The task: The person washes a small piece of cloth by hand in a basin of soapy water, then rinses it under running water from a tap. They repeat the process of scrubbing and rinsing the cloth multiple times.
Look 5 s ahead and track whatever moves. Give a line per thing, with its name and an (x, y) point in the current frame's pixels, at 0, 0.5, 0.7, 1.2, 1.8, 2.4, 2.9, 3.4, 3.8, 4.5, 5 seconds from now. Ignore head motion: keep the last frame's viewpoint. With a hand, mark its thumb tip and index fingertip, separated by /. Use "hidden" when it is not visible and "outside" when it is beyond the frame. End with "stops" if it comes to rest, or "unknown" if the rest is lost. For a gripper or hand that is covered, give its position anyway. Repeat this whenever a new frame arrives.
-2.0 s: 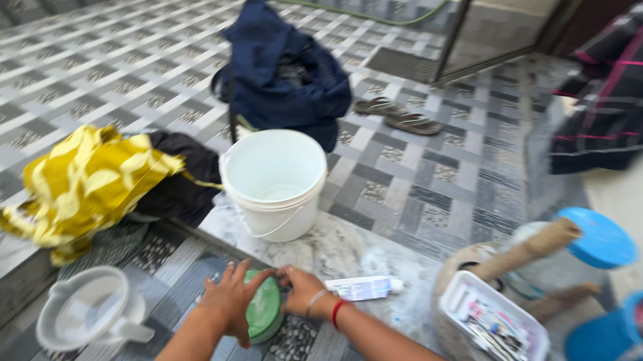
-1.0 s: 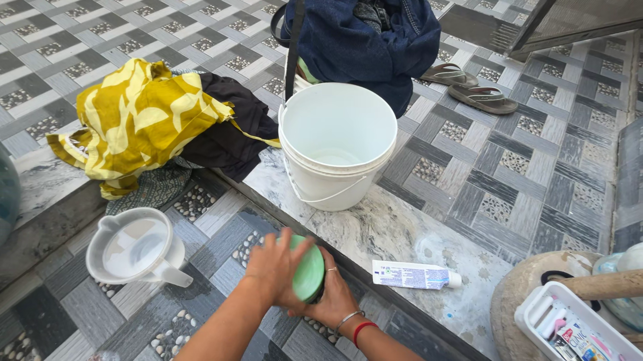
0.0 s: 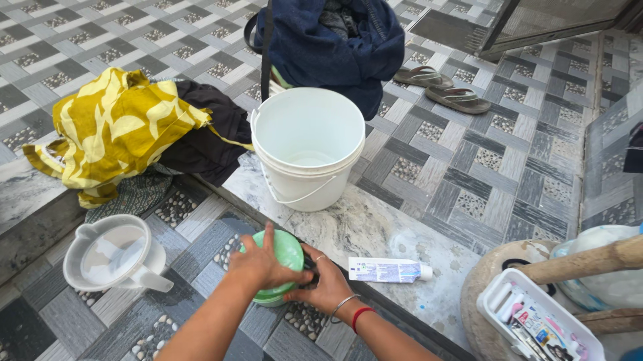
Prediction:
round green lid: (277, 257) (339, 232) (332, 240) (330, 221) stops
green detergent powder jar: (270, 292) (265, 270) (265, 270) (274, 280) (271, 279) (304, 253) (356, 212) stops
white toothpaste tube: (389, 271) (389, 271) (389, 271) (382, 279) (426, 286) stops
left hand: (311, 280)/(265, 223) (339, 222)/(291, 194) (332, 238)/(282, 196) (281, 308)/(266, 235) (251, 288)/(239, 270) (262, 249)/(278, 229) (348, 206)/(343, 200) (345, 216)/(351, 217) (357, 206)/(356, 204) (104, 297)/(109, 286) outside
right hand: (286, 299)/(297, 246) (352, 243)/(373, 204) (362, 265)/(370, 235) (396, 275)/(399, 252) (354, 278)/(354, 251) (360, 276)/(353, 247) (395, 225)/(389, 217) (396, 223)/(390, 247) (419, 231)/(361, 253) (216, 285)/(202, 289) (105, 334)/(105, 333)

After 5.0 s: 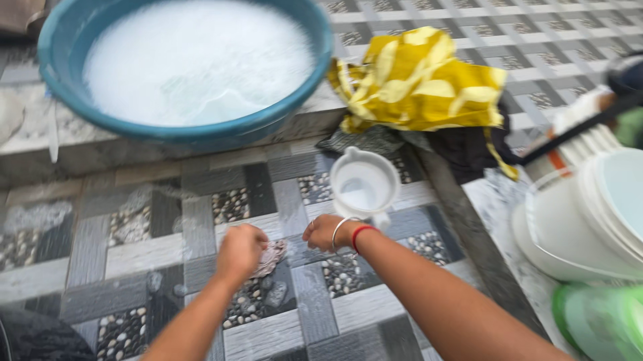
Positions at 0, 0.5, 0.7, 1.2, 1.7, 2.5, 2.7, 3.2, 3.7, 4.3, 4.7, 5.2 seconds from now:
small pale pink cloth: (269, 258) (262, 268) (262, 270) (284, 266) (311, 278) (322, 272) (330, 272) (348, 278) (338, 282) (334, 278) (333, 286) (328, 284)
translucent plastic mug: (364, 186) (364, 186) (364, 186) (364, 186) (364, 186) (364, 186) (376, 193) stops
left hand: (260, 249)/(263, 247) (255, 250)/(262, 246) (259, 251)/(262, 245) (277, 249)/(279, 244) (301, 255)/(305, 251) (326, 273)/(331, 264) (325, 275)/(340, 266) (335, 267)/(353, 254) (346, 252)/(350, 246) (327, 249)/(334, 248) (329, 269)/(322, 273) (314, 260)/(305, 258)
right hand: (313, 246)/(307, 242) (276, 268)/(276, 251) (279, 270)/(288, 265) (318, 244)/(316, 243) (328, 280)/(340, 253) (369, 242)/(376, 229) (389, 225)/(375, 215) (367, 206)/(368, 202) (358, 206)/(352, 212) (341, 238)/(342, 249) (333, 264)/(332, 259) (333, 250)/(328, 249)

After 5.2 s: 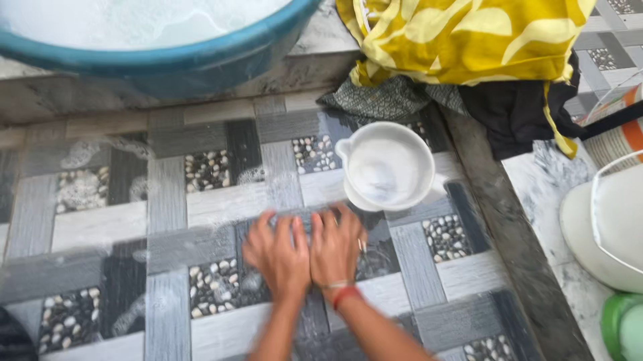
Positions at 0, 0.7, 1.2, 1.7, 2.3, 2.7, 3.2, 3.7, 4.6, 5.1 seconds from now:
small pale pink cloth: (313, 277) (307, 270) (299, 264) (299, 272) (298, 281) (296, 296) hidden hidden hidden hidden
left hand: (300, 245)/(289, 240) (292, 259)/(299, 261) (296, 253)/(288, 247) (284, 246)/(278, 236) (278, 264)/(295, 274) (293, 281)/(301, 288) (280, 258)/(274, 257) (278, 259)/(275, 259) (284, 268)/(287, 268) (281, 255)/(275, 228)
right hand: (324, 234)/(319, 230) (310, 245)/(312, 235) (307, 249)/(312, 250) (316, 250)/(308, 265) (311, 252)/(305, 250) (297, 266)/(302, 262) (311, 244)/(309, 258) (283, 257)/(286, 257) (300, 262)/(307, 251) (299, 265)/(302, 265)

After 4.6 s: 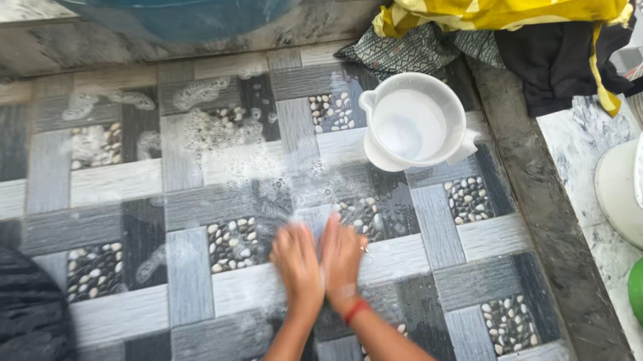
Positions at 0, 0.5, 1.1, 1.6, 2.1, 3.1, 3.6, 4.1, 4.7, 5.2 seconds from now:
small pale pink cloth: hidden hidden hidden hidden hidden (260, 221) (251, 193) (216, 143) (277, 173) (403, 158)
left hand: (304, 226)/(306, 228) (301, 213)/(295, 187) (315, 236)/(315, 204) (312, 212)/(289, 187) (304, 211)/(300, 179) (302, 228)/(304, 224) (303, 281)/(292, 240) (233, 178)/(223, 168) (251, 172)/(248, 141) (383, 246)/(373, 168)
right hand: (320, 221)/(326, 211) (320, 223)/(321, 225) (320, 234)/(317, 246) (325, 219)/(325, 223) (322, 216)/(316, 215) (330, 245)/(282, 170) (275, 217)/(229, 157) (251, 143)/(245, 114) (246, 265)/(287, 222) (411, 164)/(375, 157)

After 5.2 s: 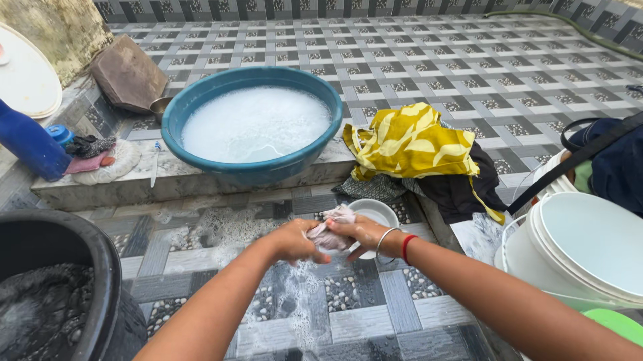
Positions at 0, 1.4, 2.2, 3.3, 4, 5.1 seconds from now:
small pale pink cloth: (333, 228) (373, 235) (311, 253) (317, 243) (307, 232) (296, 232)
left hand: (327, 261)/(326, 235) (369, 219)/(367, 218) (304, 228)/(306, 237) (315, 248)/(302, 233) (318, 240)/(297, 226) (298, 248)/(296, 243)
right hand: (327, 226)/(325, 230) (381, 222)/(368, 231) (313, 231)/(302, 237) (312, 232)/(303, 232) (311, 218)/(302, 218) (302, 242)/(304, 226)

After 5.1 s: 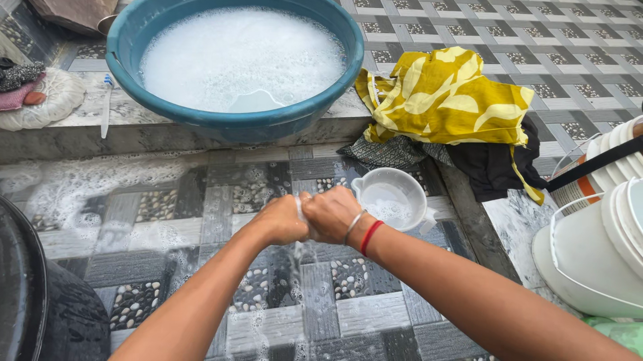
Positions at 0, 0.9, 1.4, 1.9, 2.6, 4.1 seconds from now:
small pale pink cloth: (302, 213) (393, 205) (378, 205) (382, 216) (395, 224) (410, 206)
left hand: (304, 233)/(301, 226) (388, 205)/(385, 195) (390, 219)/(389, 209) (409, 185)/(399, 188) (394, 203)/(392, 202) (412, 182)/(416, 181)
right hand: (309, 225)/(313, 205) (390, 193)/(379, 195) (388, 202)/(372, 205) (379, 204)/(368, 210) (397, 207)/(381, 206) (407, 172)/(390, 184)

